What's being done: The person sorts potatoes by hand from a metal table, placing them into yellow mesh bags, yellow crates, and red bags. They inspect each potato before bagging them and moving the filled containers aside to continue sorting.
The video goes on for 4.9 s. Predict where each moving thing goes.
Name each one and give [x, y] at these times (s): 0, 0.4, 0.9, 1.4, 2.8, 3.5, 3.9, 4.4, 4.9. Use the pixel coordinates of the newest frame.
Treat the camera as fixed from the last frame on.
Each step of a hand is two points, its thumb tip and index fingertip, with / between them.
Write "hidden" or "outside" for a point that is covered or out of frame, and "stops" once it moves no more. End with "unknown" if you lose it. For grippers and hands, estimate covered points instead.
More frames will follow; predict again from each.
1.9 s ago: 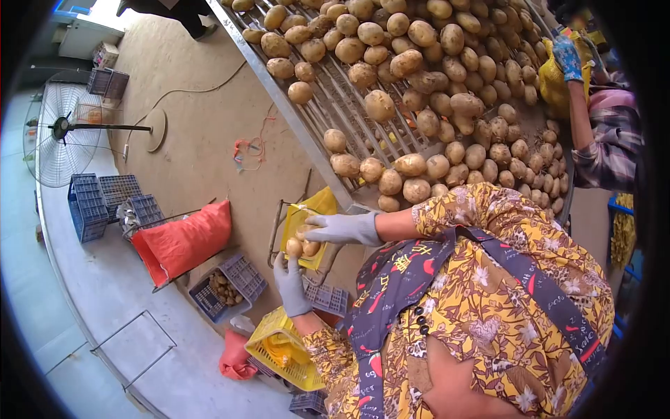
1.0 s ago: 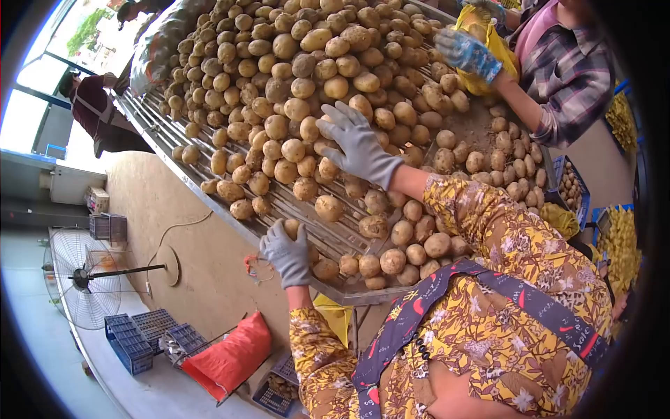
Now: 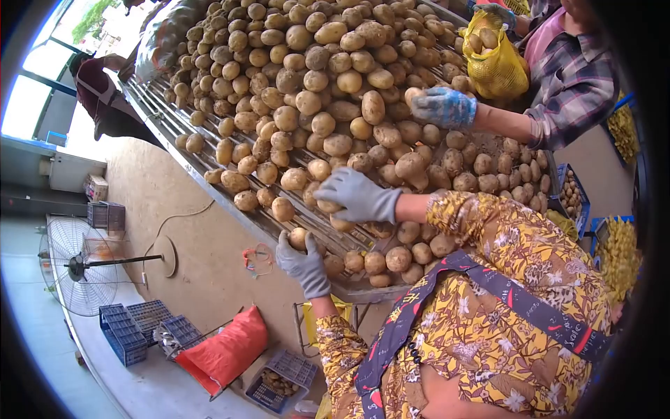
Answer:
round potato: [299, 239] [282, 226] [299, 278] [316, 323] hidden hidden hidden hidden hidden
pale potato: hidden [298, 174] [304, 185] [302, 307] hidden hidden hidden hidden hidden
brown potato: hidden [402, 179] [394, 219] [383, 259] hidden hidden hidden hidden hidden
large pale potato: hidden hidden [332, 150] [349, 256] hidden hidden hidden hidden hidden
oval potato: hidden hidden hidden hidden [306, 193] [279, 207] [285, 211] [295, 263] [307, 312]
pale potato: hidden hidden hidden hidden hidden [319, 156] [324, 149] [322, 179] [319, 213]
left hand: [307, 235]/[283, 233] [269, 213]/[269, 203] [313, 193]/[296, 176] [289, 319]/[297, 296] [291, 193]/[298, 184] [292, 212]/[266, 201] [296, 213]/[275, 204] [332, 189]/[325, 180] [313, 221]/[309, 210]
right hand: [333, 211]/[316, 190] [395, 158]/[381, 169] [341, 162]/[340, 143] [357, 252]/[344, 255] [378, 229]/[369, 219] [326, 155]/[316, 148] [325, 160]/[321, 147] [335, 183]/[335, 179] [316, 228]/[303, 205]

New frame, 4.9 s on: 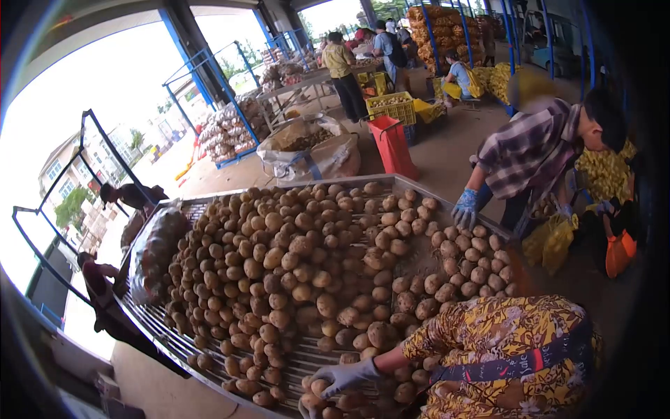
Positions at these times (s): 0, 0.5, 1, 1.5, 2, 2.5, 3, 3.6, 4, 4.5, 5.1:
pale potato: [320, 388] outside hidden hidden hidden hidden hidden hidden hidden hidden hidden
oblong potato: hidden hidden hidden hidden [305, 354] [314, 369] stops
handful of potatoes: hidden hidden hidden hidden hidden [359, 321] [366, 310] [374, 297] [351, 317] outside hidden
round potato: hidden hidden hidden hidden hidden hidden hidden [333, 334] [326, 330] outside hidden
left hand: [320, 394]/[316, 388] outside outside [315, 355]/[303, 351] [312, 349]/[304, 346] [324, 400]/[320, 396] [342, 357]/[327, 357] [336, 337]/[327, 332] [327, 334]/[324, 324] outside outside
right hand: [321, 397]/[307, 387] outside [350, 403]/[349, 407] [361, 358]/[346, 342] [375, 342]/[366, 337] [362, 320]/[352, 317] [367, 353]/[355, 345] [371, 287]/[362, 295] [346, 310]/[338, 312] outside [373, 408]/[360, 406]

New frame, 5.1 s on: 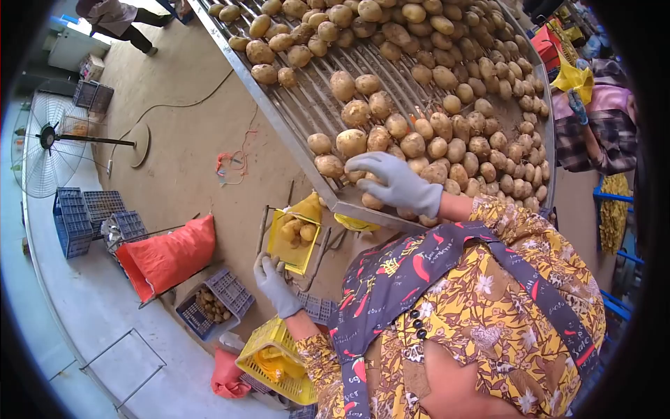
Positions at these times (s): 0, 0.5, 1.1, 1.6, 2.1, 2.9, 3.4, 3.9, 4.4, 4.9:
oblong potato: [342, 86] [342, 86] [342, 86] [342, 86] [342, 86] [332, 118] [283, 249] hidden hidden hidden
large oval potato: hidden hidden [444, 78] [444, 78] [445, 74] [359, 81] [324, 239] hidden hidden hidden
left hand: [264, 258]/[264, 253] [252, 237]/[254, 233] [329, 192]/[325, 182] [447, 137]/[444, 116] [343, 88]/[326, 82] [314, 128]/[342, 124] [279, 256]/[287, 244] [282, 238]/[281, 233] [438, 159]/[440, 134] [431, 145]/[412, 128]
right hand: [360, 189]/[349, 172] [411, 183]/[405, 169] [445, 161]/[448, 144] [472, 128]/[472, 119] [442, 81]/[447, 65] [357, 89]/[354, 77] [314, 217]/[312, 234] [410, 203]/[403, 191] [449, 201]/[443, 193] [442, 140]/[425, 130]

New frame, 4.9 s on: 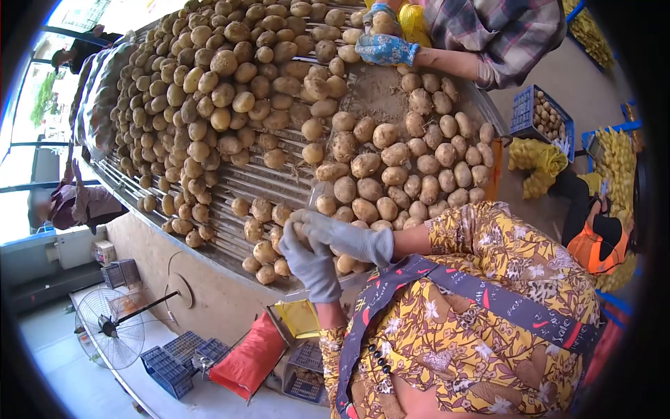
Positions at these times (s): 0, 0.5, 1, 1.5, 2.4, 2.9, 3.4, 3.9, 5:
brown oval potato: hidden [304, 293] hidden hidden [307, 278] [305, 291] [296, 344] hidden hidden
round potato: hidden hidden hidden hidden hidden [284, 239] [282, 317] hidden hidden
left hand: [309, 231]/[290, 225] [285, 293]/[294, 279] [324, 243]/[309, 239] [330, 240]/[311, 238] [289, 260]/[296, 257] [274, 282]/[289, 264] [270, 350]/[277, 321] [264, 316]/[258, 313] [246, 288]/[263, 269]
right hand: [304, 231]/[294, 226] [310, 160]/[302, 142] [311, 167]/[305, 150] [269, 168]/[261, 163] [294, 229]/[291, 226] [281, 241]/[278, 236] [287, 309]/[271, 293] [296, 249]/[290, 245] [280, 245]/[267, 240]

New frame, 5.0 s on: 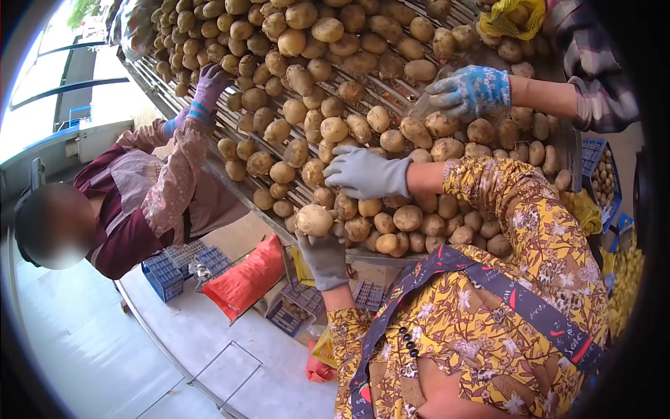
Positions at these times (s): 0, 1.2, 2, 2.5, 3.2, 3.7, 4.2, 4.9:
yellow mesh bag: [303, 267] [303, 267] [303, 267] [303, 267] [303, 267] [365, 230] [349, 243] [357, 234]
pale round potato: [314, 220] [313, 232] [327, 261] [333, 274] hidden hidden hidden hidden
large round potato: hidden [365, 155] [343, 193] [416, 214] [372, 249] hidden hidden hidden
left hand: [296, 229]/[317, 212] [293, 216]/[302, 208] [343, 208]/[320, 186] [313, 270]/[324, 258] [335, 276]/[337, 279] [346, 257]/[356, 264] [342, 267]/[335, 267] [327, 264]/[335, 261]
right hand: [344, 191]/[330, 182] [357, 137]/[343, 145] [352, 201]/[349, 182] [407, 192]/[390, 197] [363, 242]/[362, 245] [348, 241]/[356, 239] [347, 242]/[360, 250] [348, 248]/[363, 256]

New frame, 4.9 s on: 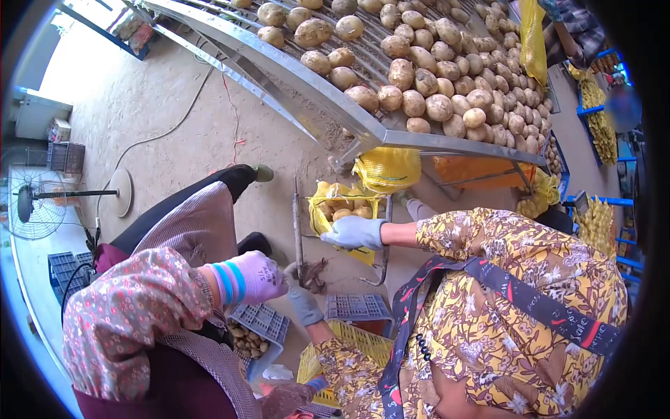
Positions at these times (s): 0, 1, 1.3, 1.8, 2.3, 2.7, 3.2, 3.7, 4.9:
yellow mesh bag: [343, 209] [370, 210] [362, 215] [352, 240] [357, 268] [326, 260] [389, 209] [431, 207] [523, 193]
left hand: [288, 270]/[297, 264] [406, 273]/[397, 270] [382, 270]/[381, 271] [351, 294]/[342, 288] [334, 301]/[330, 301] [322, 277]/[317, 279] [346, 238]/[338, 244] [389, 216]/[379, 224] [453, 191]/[447, 192]
right hand: [326, 236]/[347, 247] [341, 264]/[369, 267] [345, 266]/[366, 267] [339, 292]/[351, 289] [355, 295]/[357, 294] [437, 253]/[434, 257] [401, 208]/[404, 216] [427, 236]/[424, 243] [504, 219]/[498, 218]

